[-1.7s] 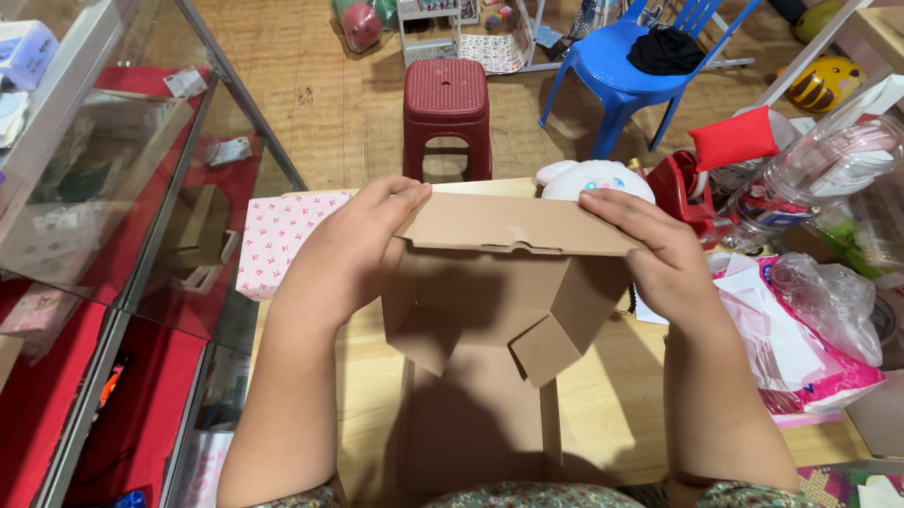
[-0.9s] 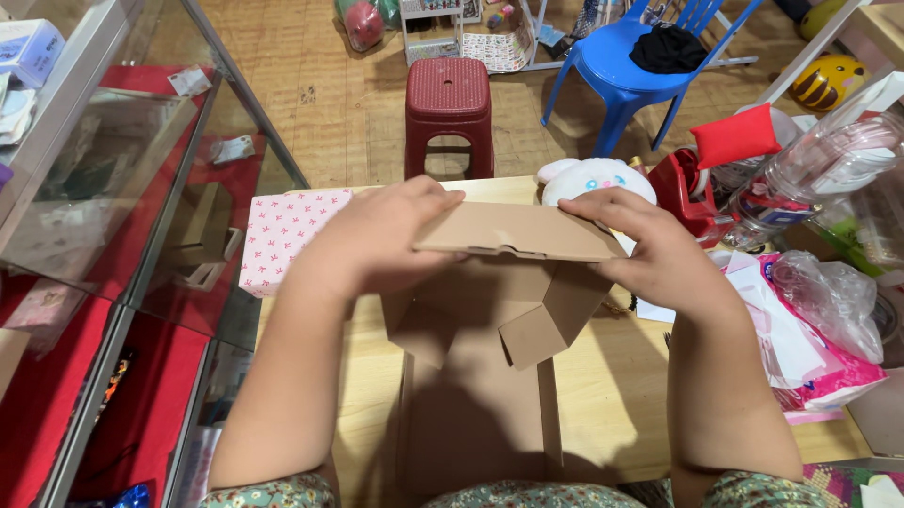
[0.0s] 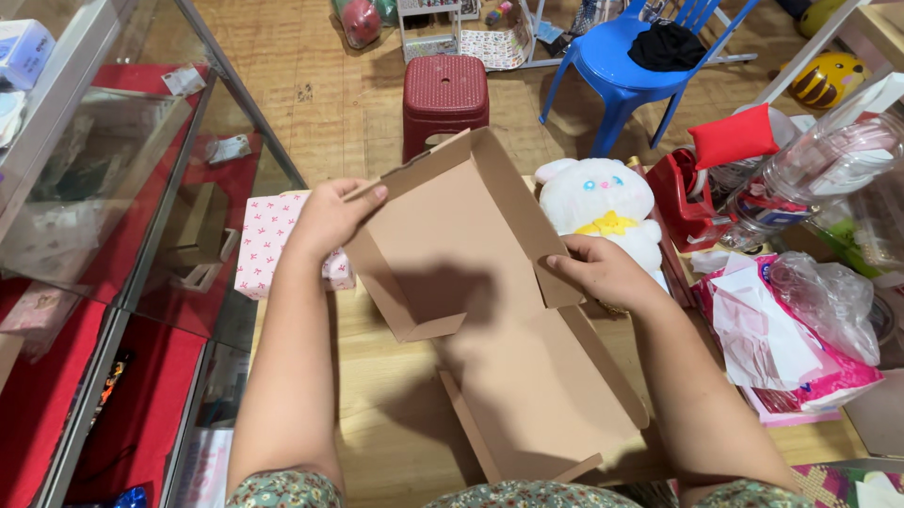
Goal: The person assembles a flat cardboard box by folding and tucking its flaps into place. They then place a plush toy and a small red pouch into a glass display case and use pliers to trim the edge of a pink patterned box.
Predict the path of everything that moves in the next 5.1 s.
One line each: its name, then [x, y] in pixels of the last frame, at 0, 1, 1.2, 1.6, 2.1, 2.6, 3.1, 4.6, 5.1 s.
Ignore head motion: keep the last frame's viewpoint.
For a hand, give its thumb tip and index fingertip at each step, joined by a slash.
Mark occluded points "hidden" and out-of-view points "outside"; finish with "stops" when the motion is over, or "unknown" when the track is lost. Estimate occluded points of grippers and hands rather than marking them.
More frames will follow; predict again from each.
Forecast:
brown cardboard box: [487, 296] [531, 338] [538, 347] [535, 349] [537, 344] [533, 345] [531, 343] [527, 339] [528, 350]
left hand: [384, 192]/[384, 198] [439, 299]/[435, 313] [450, 268]/[440, 272] [456, 322]/[454, 253] [444, 343]/[454, 270] [444, 307]/[435, 261] [354, 241]/[370, 250] [466, 368]/[437, 285] [445, 386]/[418, 307]
right hand: [550, 260]/[543, 262] [459, 294]/[448, 289] [480, 316]/[463, 300] [480, 310]/[467, 293] [486, 312]/[480, 300] [489, 314]/[472, 300] [488, 318]/[469, 303] [502, 276]/[487, 229] [519, 242]/[510, 215]

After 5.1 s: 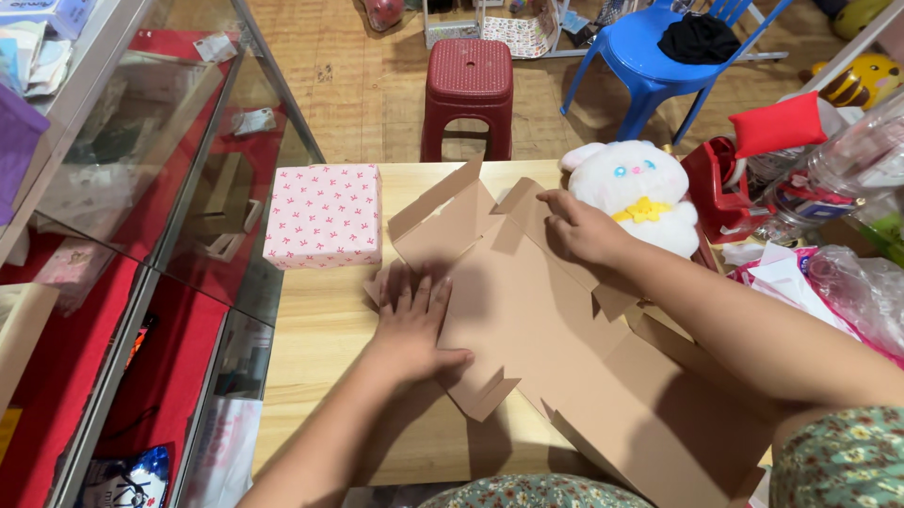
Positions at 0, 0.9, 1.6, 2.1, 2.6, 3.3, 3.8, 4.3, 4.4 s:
left hand: [465, 359]/[442, 279] [503, 366]/[477, 288] [500, 391]/[506, 315] [523, 372]/[519, 303] [608, 417]/[624, 330] [619, 374]/[605, 285] [596, 298]/[599, 245] [595, 304]/[584, 248] [595, 305]/[583, 249]
right hand: [548, 219]/[540, 191] [509, 248]/[494, 213] [692, 324]/[691, 293] [707, 348]/[720, 331] [738, 389]/[754, 383] [790, 383]/[750, 359] [801, 386]/[757, 353] [787, 405]/[750, 380] [784, 408]/[748, 380]

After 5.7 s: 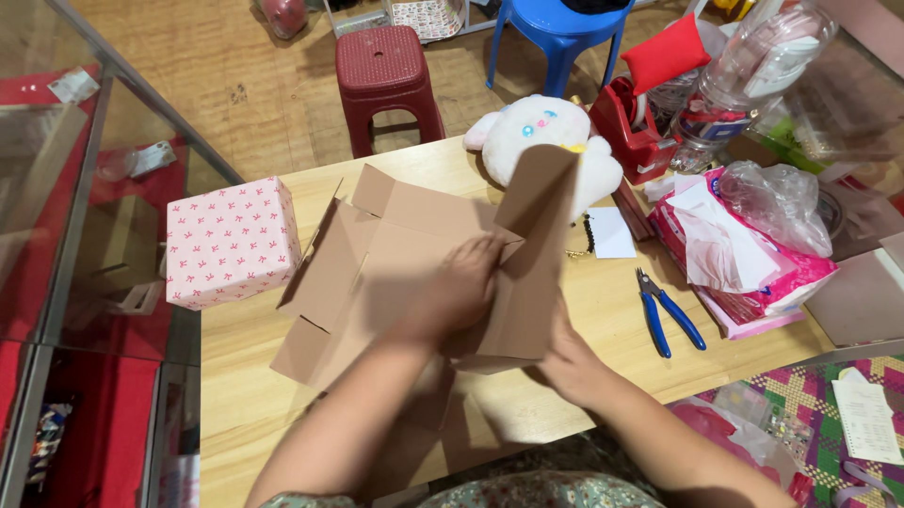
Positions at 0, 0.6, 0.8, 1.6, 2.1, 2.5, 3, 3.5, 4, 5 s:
brown cardboard box: [438, 289] [383, 279] [378, 281] [389, 285] [386, 266] [399, 261] [395, 271] [406, 282] [410, 275] [404, 268]
left hand: [498, 271]/[502, 236] [451, 315]/[457, 270] [447, 322]/[454, 277] [417, 361]/[426, 314] [344, 353]/[336, 338] [327, 320]/[333, 314] [351, 408]/[376, 377] [344, 346]/[359, 330] [349, 325]/[339, 295] [337, 303]/[313, 279]
right hand: [518, 343]/[532, 273] [456, 338]/[452, 267] [452, 331]/[447, 262] [453, 250]/[413, 219] [456, 229]/[466, 196] [473, 237]/[476, 217] [480, 236]/[475, 202] [490, 273]/[462, 233] [496, 272]/[484, 255] [505, 283]/[500, 269]

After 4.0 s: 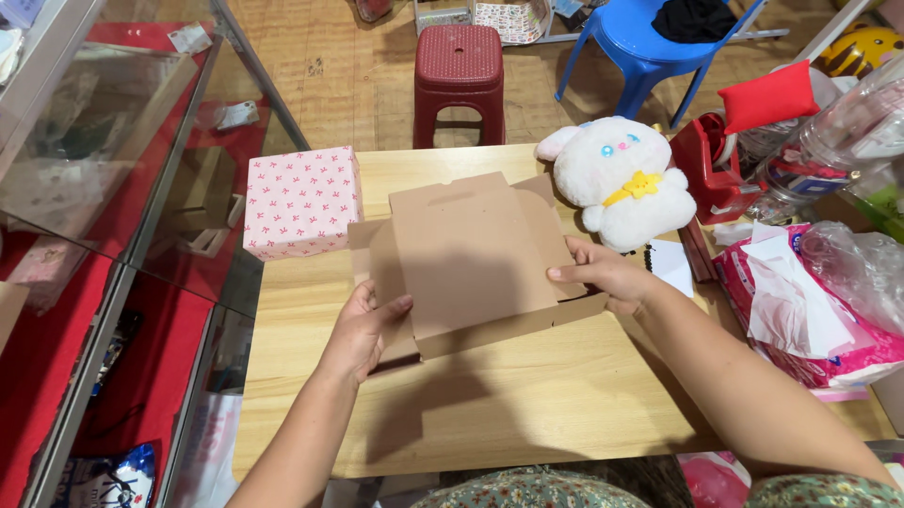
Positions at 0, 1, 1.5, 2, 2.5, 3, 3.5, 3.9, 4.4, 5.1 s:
brown cardboard box: [470, 264] [466, 256] [472, 255] [470, 256] [478, 236] [490, 293] [482, 295] [490, 294] [482, 294] [475, 295]
left hand: [408, 300]/[401, 271] [402, 277]/[382, 251] [403, 272]/[388, 251] [408, 267]/[383, 249] [409, 273]/[391, 237] [435, 391]/[439, 354] [424, 354]/[411, 324] [413, 367]/[419, 337] [415, 344]/[410, 335] [474, 351]/[467, 299]
right hand: [554, 275]/[543, 257] [560, 288]/[556, 274] [583, 279]/[568, 259] [549, 262]/[566, 258] [568, 260]/[579, 244] [617, 324]/[597, 304] [595, 325]/[575, 311] [628, 380]/[599, 375] [589, 354]/[585, 322] [495, 367]/[486, 315]

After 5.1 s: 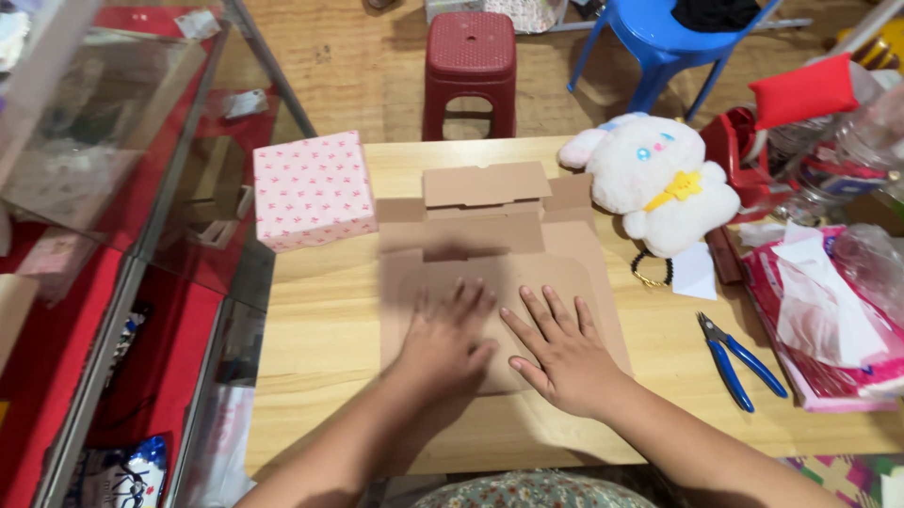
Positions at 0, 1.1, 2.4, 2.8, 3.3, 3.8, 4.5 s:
brown cardboard box: [494, 289] [497, 287] [500, 299] [505, 305] [515, 311] [511, 305] [502, 308]
left hand: [492, 346]/[486, 293] [512, 317]/[508, 263] [429, 252]/[433, 247] [493, 291]/[493, 243] [497, 293]/[496, 238] [498, 305]/[498, 251] [431, 251]/[423, 201]
right hand: [514, 363]/[505, 311] [528, 194]/[518, 168] [548, 293]/[536, 259] [548, 297]/[539, 260] [595, 248]/[593, 208] [578, 246]/[586, 200] [531, 292]/[523, 247]

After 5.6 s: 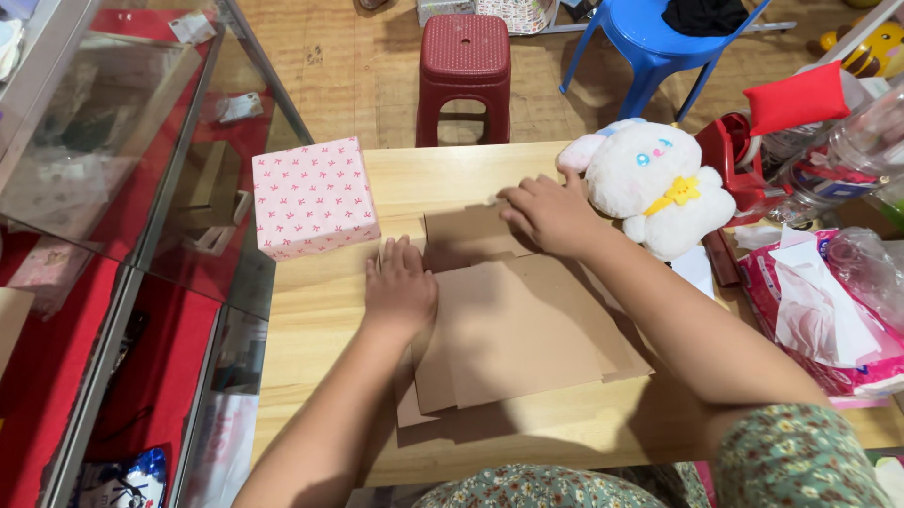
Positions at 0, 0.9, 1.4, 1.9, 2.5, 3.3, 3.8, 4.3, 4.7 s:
left hand: [430, 275]/[411, 247] [456, 281]/[413, 237] [454, 284]/[412, 238] [455, 281]/[415, 238] [456, 281]/[415, 237] [455, 281]/[417, 240] [456, 281]/[416, 237] [433, 278]/[415, 223] [414, 268]/[401, 216]
right hand: [507, 217]/[503, 199] [491, 230]/[485, 179] [501, 216]/[492, 182] [488, 228]/[485, 182] [490, 218]/[489, 184] [515, 229]/[503, 192] [524, 241]/[499, 184] [527, 232]/[507, 186] [542, 232]/[519, 187]

